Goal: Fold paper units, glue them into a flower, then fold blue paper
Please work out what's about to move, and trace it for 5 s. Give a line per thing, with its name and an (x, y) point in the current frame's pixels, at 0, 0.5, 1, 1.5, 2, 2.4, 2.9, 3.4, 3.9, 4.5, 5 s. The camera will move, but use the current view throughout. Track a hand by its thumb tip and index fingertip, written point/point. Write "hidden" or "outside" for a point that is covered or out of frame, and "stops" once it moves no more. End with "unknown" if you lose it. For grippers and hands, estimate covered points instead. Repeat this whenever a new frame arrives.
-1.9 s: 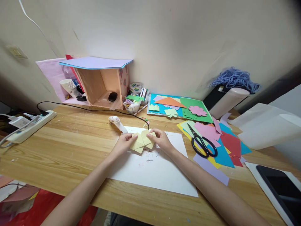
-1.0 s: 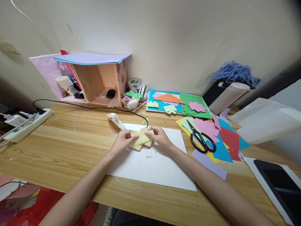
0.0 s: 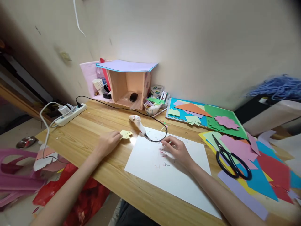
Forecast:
white hot glue gun: (137, 123) (137, 123) (142, 123) (146, 126) (145, 127) (145, 130) (144, 131) (143, 132) (140, 135) stops
left hand: (121, 138)/(122, 139) (123, 141)/(122, 142) (124, 141)/(125, 146) (123, 144)/(127, 142) (123, 141)/(124, 142) stops
right hand: (164, 142)/(163, 145) (140, 133)/(143, 125) (143, 131)/(144, 132) (146, 135)/(145, 133) (146, 136)/(144, 133) (145, 137)/(144, 137) (144, 138)/(145, 139) (144, 139)/(145, 141) (141, 140)/(141, 145) (140, 141)/(143, 147) (141, 139)/(144, 147)

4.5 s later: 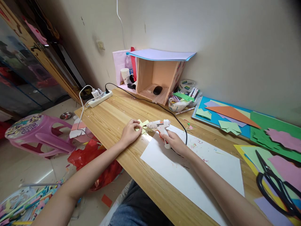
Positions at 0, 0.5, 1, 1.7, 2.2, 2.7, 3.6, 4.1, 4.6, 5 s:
white hot glue gun: (161, 127) (161, 127) (161, 125) (163, 125) (165, 124) (166, 124) (167, 123) (167, 123) (168, 121) (157, 111)
left hand: (141, 128)/(142, 130) (141, 128)/(142, 130) (141, 128)/(142, 130) (142, 128)/(142, 130) (142, 128)/(144, 129) (142, 128)/(145, 129) (142, 128)/(145, 129) (142, 129)/(145, 129) (142, 126)/(144, 125) (142, 128)/(136, 118)
right hand: (161, 133)/(162, 141) (161, 132)/(163, 140) (163, 130)/(161, 138) (165, 129)/(167, 137) unknown

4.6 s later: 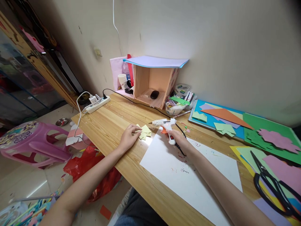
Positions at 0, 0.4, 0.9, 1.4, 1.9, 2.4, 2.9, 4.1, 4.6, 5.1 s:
yellow folded paper flower piece: (144, 132) (140, 131) (143, 136) (185, 154) (206, 148) (196, 153) (191, 146) (192, 147) stops
light green folded paper heart: (225, 129) (225, 129) (225, 129) (225, 129) (225, 129) (225, 129) (223, 126) (206, 150) stops
white hot glue gun: (166, 126) (155, 115) stops
left hand: (140, 131)/(142, 130) (141, 133)/(134, 123) (142, 137)/(137, 123) (178, 151)/(190, 151) (197, 147)/(202, 138) (203, 151)/(199, 152) (197, 141)/(193, 143) (197, 142)/(193, 145) stops
right hand: (166, 129)/(166, 137) (155, 121)/(157, 123) (165, 132)/(164, 126) (201, 147)/(190, 154) (224, 153)/(221, 156) (210, 154)/(210, 160) (228, 132)/(224, 126) (214, 147)/(212, 151) stops

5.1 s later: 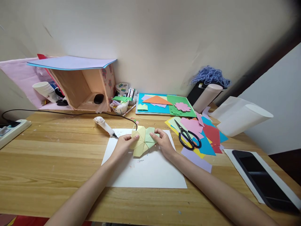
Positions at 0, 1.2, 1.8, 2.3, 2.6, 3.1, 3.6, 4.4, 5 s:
yellow folded paper flower piece: (139, 142) (136, 147) (135, 151) (84, 148) (74, 152) (69, 155) (70, 152) stops
light green folded paper heart: (149, 137) (147, 141) (146, 144) (96, 140) (86, 150) (83, 151) (84, 153) stops
white hot glue gun: (104, 125) (104, 125) (104, 125) (104, 125) (104, 125) (104, 127) (109, 125) (107, 136) (106, 138)
left hand: (140, 136)/(141, 139) (143, 140)/(140, 144) (143, 143)/(140, 145) (91, 148)/(93, 145) (78, 156)/(85, 154) (84, 159)/(85, 158) (81, 160)/(84, 156) (82, 158)/(83, 160) (82, 159)/(86, 161)
right hand: (151, 133)/(153, 135) (148, 136)/(152, 140) (146, 140)/(151, 142) (152, 135)/(147, 140) (135, 143)/(133, 146) (105, 134)/(108, 127) (105, 135)/(107, 134) (105, 146)/(110, 149) (104, 146)/(111, 150)

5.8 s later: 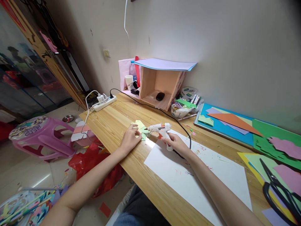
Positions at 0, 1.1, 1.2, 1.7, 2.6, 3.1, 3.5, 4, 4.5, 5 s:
right hand: (161, 137)/(162, 141) (158, 137)/(160, 143) (158, 136)/(161, 143) (157, 136)/(161, 143) (159, 136)/(158, 141) (160, 133)/(159, 139) (164, 130)/(159, 135) (166, 130)/(161, 134) unknown

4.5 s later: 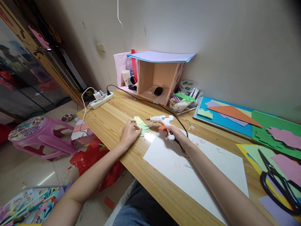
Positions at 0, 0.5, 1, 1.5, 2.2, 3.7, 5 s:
yellow folded paper flower piece: (137, 120) (137, 120) (137, 120) (137, 120) (136, 123) (203, 141) (194, 157)
light green folded paper heart: (143, 128) (144, 128) (144, 128) (144, 128) (142, 128) (217, 134) (203, 146)
white hot glue gun: (164, 122) (164, 122) (164, 122) (164, 122) (163, 119) (160, 113) (160, 113)
left hand: (141, 129)/(140, 130) (141, 129)/(140, 131) (141, 129)/(140, 131) (141, 128)/(140, 131) (139, 127)/(134, 120) (198, 139)/(209, 134) (201, 148)/(194, 148)

